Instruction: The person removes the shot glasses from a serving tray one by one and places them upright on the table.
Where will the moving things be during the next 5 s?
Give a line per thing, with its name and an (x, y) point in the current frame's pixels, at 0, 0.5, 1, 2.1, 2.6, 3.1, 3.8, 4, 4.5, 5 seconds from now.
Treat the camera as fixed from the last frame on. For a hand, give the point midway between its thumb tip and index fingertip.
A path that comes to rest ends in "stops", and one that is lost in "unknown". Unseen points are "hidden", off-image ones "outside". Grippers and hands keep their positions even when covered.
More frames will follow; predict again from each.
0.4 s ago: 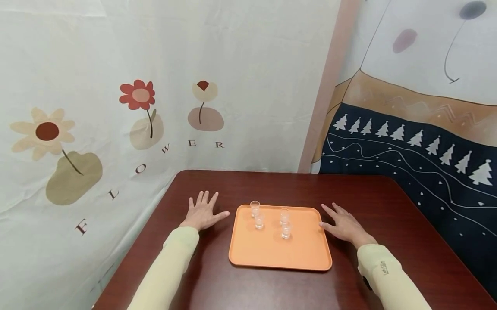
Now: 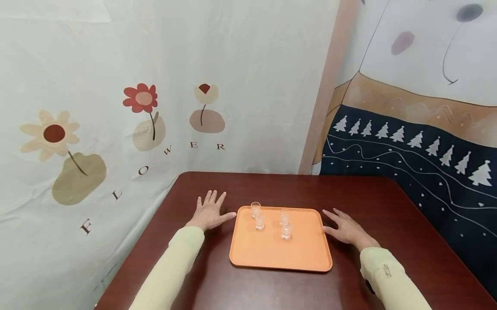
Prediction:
clear shot glass: (256, 209) (256, 209) (256, 209) (257, 211) (256, 210) (256, 210) (240, 200) (232, 197) (220, 199) (219, 202)

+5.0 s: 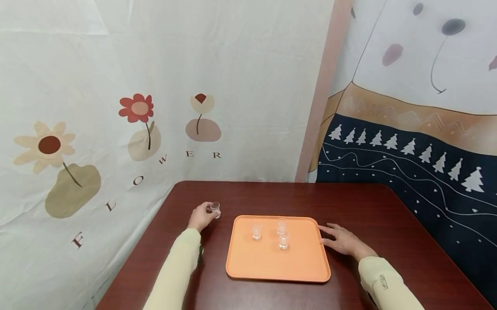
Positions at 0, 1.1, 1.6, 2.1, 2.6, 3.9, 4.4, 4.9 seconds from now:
clear shot glass: (256, 232) (256, 232) (256, 232) (256, 232) (256, 232) (256, 232) (249, 227) (238, 223)
left hand: (208, 210) (214, 190) (222, 193) (229, 202) (239, 217) (249, 234) (243, 228) (231, 226)

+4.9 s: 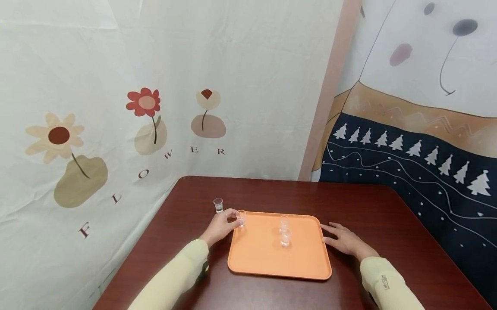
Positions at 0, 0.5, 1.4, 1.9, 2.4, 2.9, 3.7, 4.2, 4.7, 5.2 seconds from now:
clear shot glass: (241, 219) (224, 217) (214, 216) stops
clear shot glass: (286, 239) (286, 239) (286, 239) (286, 239) (286, 239) (286, 239) (286, 239) (286, 239) (286, 240) (271, 233)
left hand: (234, 222) (217, 218) (207, 216) (207, 212) (209, 196) (234, 193) (272, 228) (281, 239) (280, 240) (266, 233)

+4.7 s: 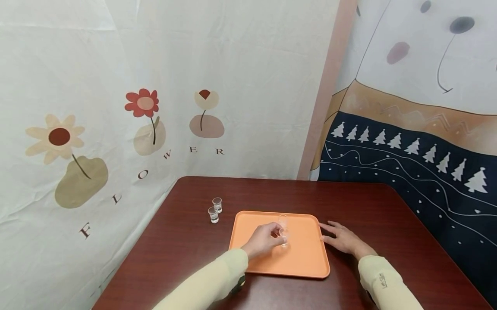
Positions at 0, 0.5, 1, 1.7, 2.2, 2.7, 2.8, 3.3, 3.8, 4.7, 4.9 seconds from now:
clear shot glass: (284, 239) (269, 232) (250, 229) (227, 226) (213, 226) stops
left hand: (278, 238) (263, 232) (244, 227) (222, 227) (206, 225) (203, 226) (203, 226) (201, 213) (211, 201) (258, 209) (266, 213)

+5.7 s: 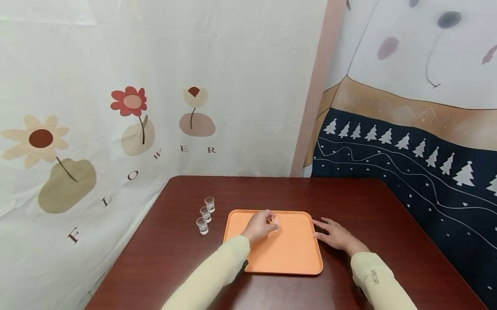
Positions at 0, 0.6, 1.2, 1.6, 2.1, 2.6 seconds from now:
clear shot glass: (275, 223) (264, 221) (243, 220) (225, 223) (210, 231) (199, 237)
left hand: (270, 223) (259, 222) (237, 220) (219, 224) (204, 233) (193, 239)

